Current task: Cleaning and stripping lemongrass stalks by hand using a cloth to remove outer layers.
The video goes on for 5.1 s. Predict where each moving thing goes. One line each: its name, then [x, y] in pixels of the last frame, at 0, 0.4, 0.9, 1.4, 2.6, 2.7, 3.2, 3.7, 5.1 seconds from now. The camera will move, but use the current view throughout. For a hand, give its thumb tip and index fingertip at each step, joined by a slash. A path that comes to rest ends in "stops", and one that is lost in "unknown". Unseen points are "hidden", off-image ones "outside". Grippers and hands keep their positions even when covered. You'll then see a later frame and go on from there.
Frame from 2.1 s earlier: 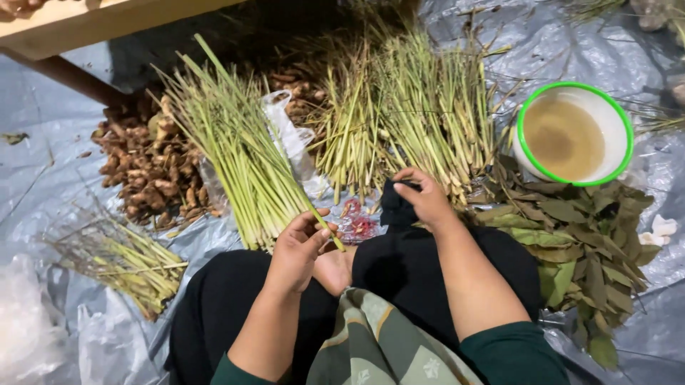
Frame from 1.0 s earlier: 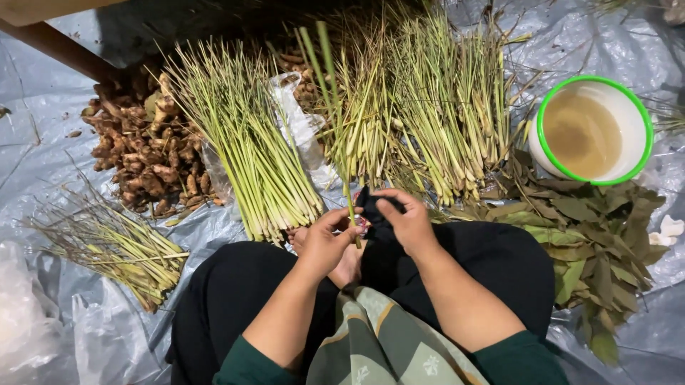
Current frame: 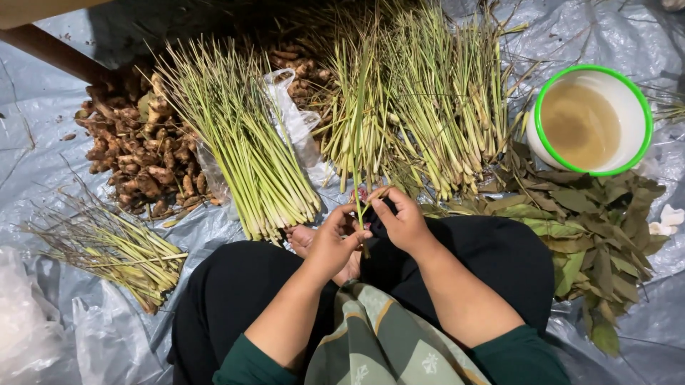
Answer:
black cloth: [382, 227] [374, 217] [396, 165] [401, 147] [382, 190] [381, 191] [392, 192] [435, 171] [376, 199]
lemongrass stalk: [358, 155] [332, 146] [296, 132] [304, 125] [397, 181] [395, 181] [400, 184] [411, 197] [383, 186]
left hand: [371, 235]/[360, 211] [332, 205]/[336, 204] [321, 198]/[319, 186] [329, 191]/[331, 182] [366, 246]/[367, 238] [366, 244]/[365, 235] [367, 245]/[366, 236] [361, 251]/[361, 243] [378, 234]/[373, 226]
right hand: [374, 201]/[368, 201] [380, 195]/[370, 201] [388, 137]/[390, 136] [414, 137]/[413, 135] [391, 185]/[392, 177] [383, 190]/[387, 179] [394, 189]/[398, 182] [449, 163]/[453, 159] [380, 192]/[383, 189]

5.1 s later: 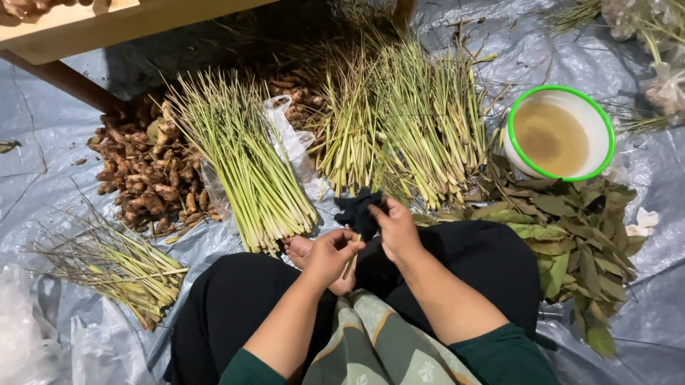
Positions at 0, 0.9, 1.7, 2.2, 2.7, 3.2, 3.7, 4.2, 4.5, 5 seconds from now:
black cloth: [361, 212] [430, 175] [334, 239] [330, 251] [328, 256] [326, 255] [328, 252] [327, 258] [332, 249] [362, 201]
lemongrass stalk: [367, 201] [401, 215] [314, 201] [314, 208] [281, 189] [280, 189] [317, 205] [283, 195] [304, 206] [317, 154]
left hand: [364, 247]/[360, 240] [365, 269]/[363, 263] [327, 217]/[324, 216] [327, 219]/[328, 218] [289, 210]/[293, 210] [292, 212]/[296, 209] [321, 221]/[325, 219] [287, 206]/[295, 204] [328, 219]/[332, 222] [313, 213]/[318, 209]
right hand: [364, 205]/[367, 202] [446, 167]/[448, 161] [336, 225]/[332, 231] [332, 228]/[329, 237] [325, 246]/[329, 251] [326, 244]/[322, 250] [330, 231]/[325, 236] [329, 244]/[326, 252] [331, 241]/[336, 247] [384, 194]/[371, 193]

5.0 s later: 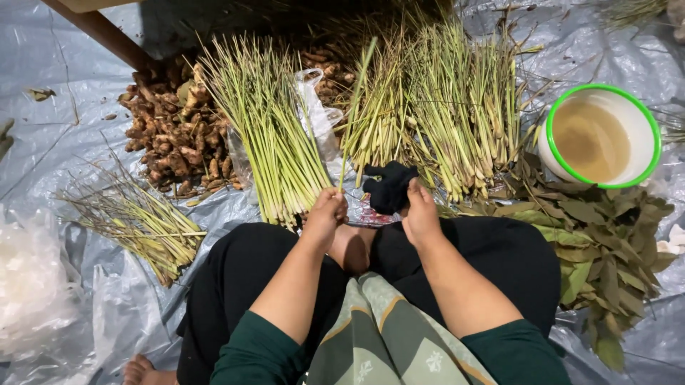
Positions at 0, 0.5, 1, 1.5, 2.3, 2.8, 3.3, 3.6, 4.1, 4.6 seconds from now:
black cloth: [390, 186] [370, 200] [377, 198] [410, 185] [473, 165] [446, 166] [373, 201] [375, 203] [385, 196] [425, 175]
lemongrass stalk: [349, 134] [385, 184] [386, 182] [397, 195] [416, 201] [333, 157] [377, 182] [378, 183] [399, 190] [409, 201]
left hand: [339, 194]/[344, 191] [364, 224]/[364, 221] [370, 227]/[368, 218] [375, 238]/[374, 232] [375, 246]/[375, 240] [359, 217]/[349, 209] [368, 225]/[358, 214] [372, 228]/[364, 224] [374, 235]/[371, 230] [378, 245]/[376, 239]
right hand: [414, 181]/[400, 179] [376, 201]/[377, 197] [375, 198]/[382, 192] [409, 177]/[414, 178] [493, 153]/[490, 154] [479, 155]/[468, 146] [369, 203]/[373, 194] [365, 207]/[374, 192] [385, 197]/[390, 185] [437, 170]/[436, 161]

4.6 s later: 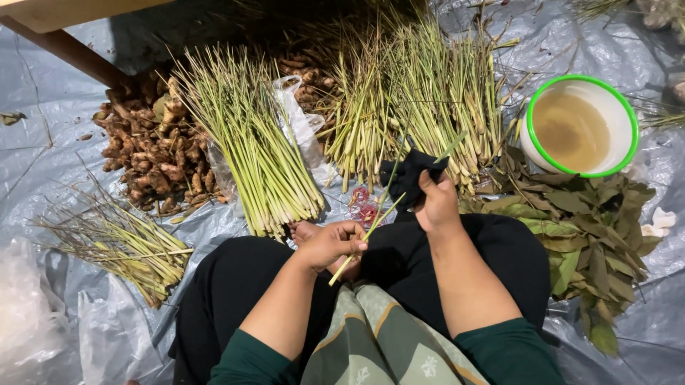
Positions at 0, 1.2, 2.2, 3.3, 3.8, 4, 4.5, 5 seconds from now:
black cloth: [411, 176] [377, 193] [378, 199] [440, 170] [474, 161] [522, 159] [489, 172] [501, 174]
lemongrass stalk: [396, 203] [352, 176] [383, 190] [397, 206] [402, 215] [285, 154] [247, 147] [252, 143]
left hand: [368, 249]/[365, 243] [355, 225]/[346, 220] [365, 242]/[358, 234] [368, 252]/[365, 240] [366, 261]/[364, 249] [328, 229]/[328, 218] [270, 190]/[265, 191] [276, 188]/[262, 177]
right hand: [422, 171]/[421, 162] [388, 187]/[382, 176] [378, 194]/[383, 189] [450, 153]/[452, 151] [498, 146]/[491, 147] [552, 145]/[537, 142] [513, 155]/[499, 157] [531, 158]/[515, 160]

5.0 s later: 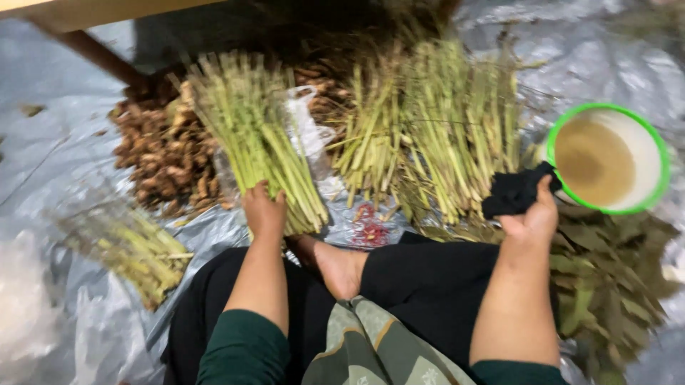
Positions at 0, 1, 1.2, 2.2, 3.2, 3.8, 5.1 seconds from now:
black cloth: [516, 190] [539, 185] [533, 184] [534, 182] [399, 233] [373, 237] [367, 249]
lemongrass stalk: hidden hidden hidden [465, 151] [370, 158] [348, 184] [304, 173]
left hand: [281, 194]/[267, 183] [403, 209]/[402, 205] [440, 182]/[432, 187] [482, 210]/[477, 195] [375, 262]/[373, 242] [358, 240]/[354, 223] [341, 223]/[334, 206]
right hand: [549, 176]/[532, 176] [576, 175]/[557, 174] [571, 173]/[554, 171] [569, 172]/[555, 168] [385, 225]/[372, 214] [357, 218]/[354, 205] [351, 229]/[352, 225]

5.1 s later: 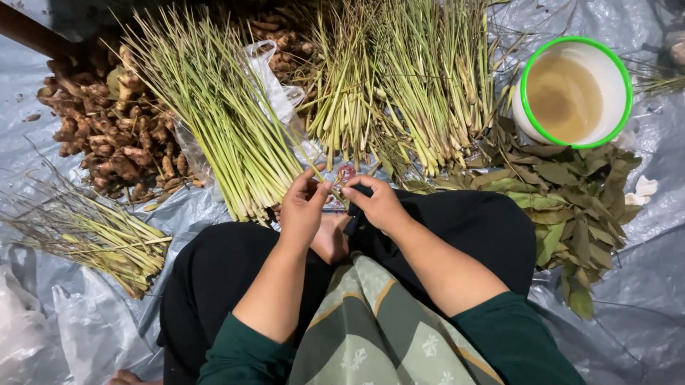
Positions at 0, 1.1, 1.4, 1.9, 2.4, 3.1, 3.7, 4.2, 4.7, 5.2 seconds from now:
black cloth: [360, 209] [354, 209] [351, 208] [349, 206] [383, 165] [343, 219] [346, 217] stops
lemongrass stalk: [287, 134] [248, 142] [228, 140] [201, 140] [182, 162] [238, 129] [237, 134] [225, 157] [231, 152] [244, 135]
left hand: [331, 184]/[322, 167] [318, 185]/[301, 159] [310, 182]/[288, 156] [303, 179]/[273, 156] [254, 165]/[213, 149] [308, 169]/[280, 141] [322, 189]/[311, 165] [325, 190]/[312, 167] [329, 191]/[318, 169] [337, 204]/[325, 178]
right hand: [341, 190]/[342, 185] [339, 197]/[340, 192] [341, 189]/[342, 189] [346, 184]/[346, 189] [384, 140]/[384, 142] [328, 207]/[327, 199] [333, 203]/[332, 197] [335, 206]/[332, 199] [335, 200]/[334, 197] [339, 199]/[337, 196]

